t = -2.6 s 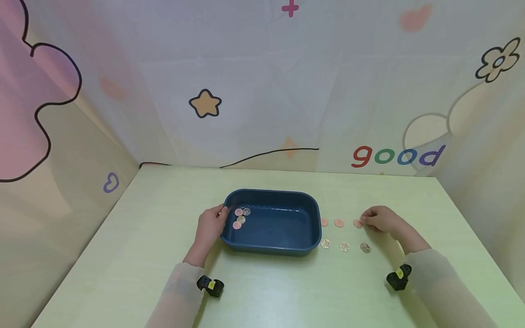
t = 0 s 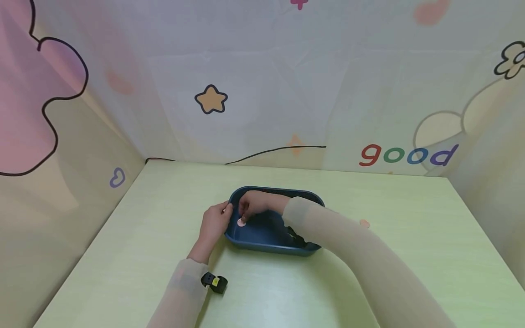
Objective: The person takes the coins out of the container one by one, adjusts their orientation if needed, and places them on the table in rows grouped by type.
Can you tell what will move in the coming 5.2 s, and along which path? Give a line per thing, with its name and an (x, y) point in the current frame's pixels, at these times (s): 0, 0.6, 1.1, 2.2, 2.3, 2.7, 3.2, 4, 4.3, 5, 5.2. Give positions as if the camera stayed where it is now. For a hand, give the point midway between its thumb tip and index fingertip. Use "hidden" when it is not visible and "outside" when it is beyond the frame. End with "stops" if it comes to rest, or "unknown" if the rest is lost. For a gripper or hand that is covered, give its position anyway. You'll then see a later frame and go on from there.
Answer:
copper coin: (241, 222) (242, 222) (244, 219) (261, 203) (266, 204) (287, 205) (309, 208) (338, 215) (351, 217) (377, 220) (381, 222)
right hand: (246, 214) (247, 216) (250, 210) (266, 198) (271, 198) (291, 200) (310, 203) (338, 210) (349, 211) (373, 214) (378, 216)

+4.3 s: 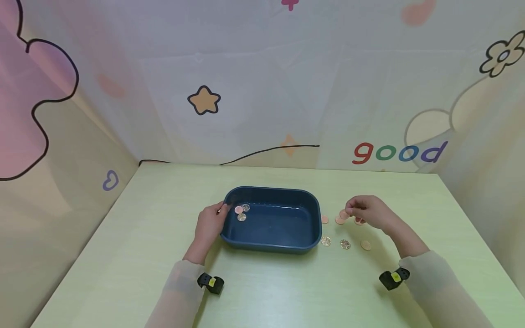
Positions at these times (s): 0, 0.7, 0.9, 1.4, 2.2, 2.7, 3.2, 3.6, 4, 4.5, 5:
copper coin: (345, 214) (371, 217) (374, 219) (382, 221) (378, 221) stops
right hand: (342, 208) (367, 212) (371, 213) (379, 214) (376, 215) (375, 215) (374, 202) (355, 189) (322, 183) (290, 185) (264, 189)

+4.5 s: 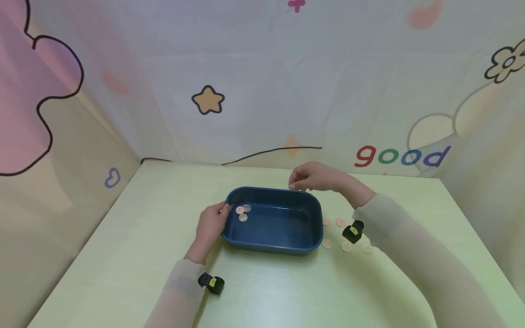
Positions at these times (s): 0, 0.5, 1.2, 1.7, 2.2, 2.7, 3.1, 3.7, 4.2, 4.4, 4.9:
right hand: (292, 187) (266, 190) (250, 199) (249, 209) (247, 212) (246, 213) (247, 213) (247, 213) (250, 212) (251, 211) (248, 202)

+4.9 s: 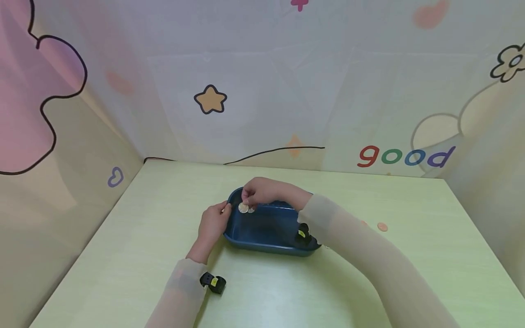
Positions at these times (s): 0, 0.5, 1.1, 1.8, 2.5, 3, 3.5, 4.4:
gold coin: (243, 208) (255, 207) (273, 212) (296, 220) (321, 226) (342, 226) (359, 226) (387, 241)
right hand: (250, 202) (262, 201) (278, 207) (300, 213) (322, 220) (341, 221) (357, 221) (384, 234)

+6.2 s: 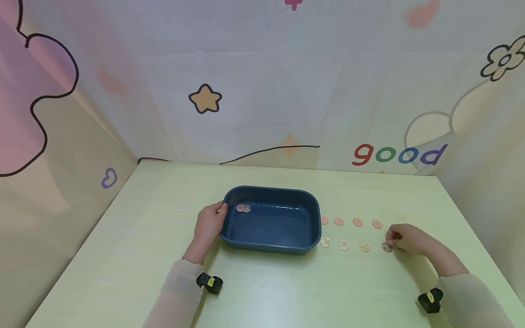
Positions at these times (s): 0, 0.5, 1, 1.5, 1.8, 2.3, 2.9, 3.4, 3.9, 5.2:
copper coin: (240, 208) (240, 208) (240, 208) (240, 208) (240, 208) (240, 208) (240, 208) (240, 209) (241, 215) (270, 198)
right hand: (383, 236) (383, 224) (354, 198) (305, 189) (282, 188) (257, 198) (249, 201) (244, 205) (246, 208) (274, 193)

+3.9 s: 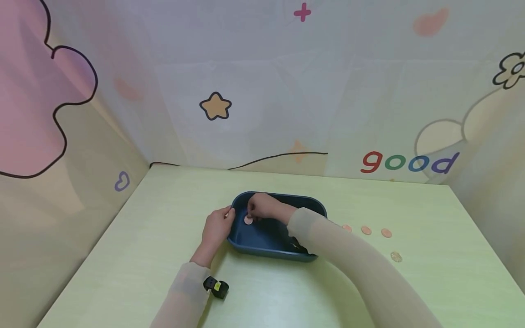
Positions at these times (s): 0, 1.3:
copper coin: (249, 220) (277, 203)
right hand: (254, 213) (281, 198)

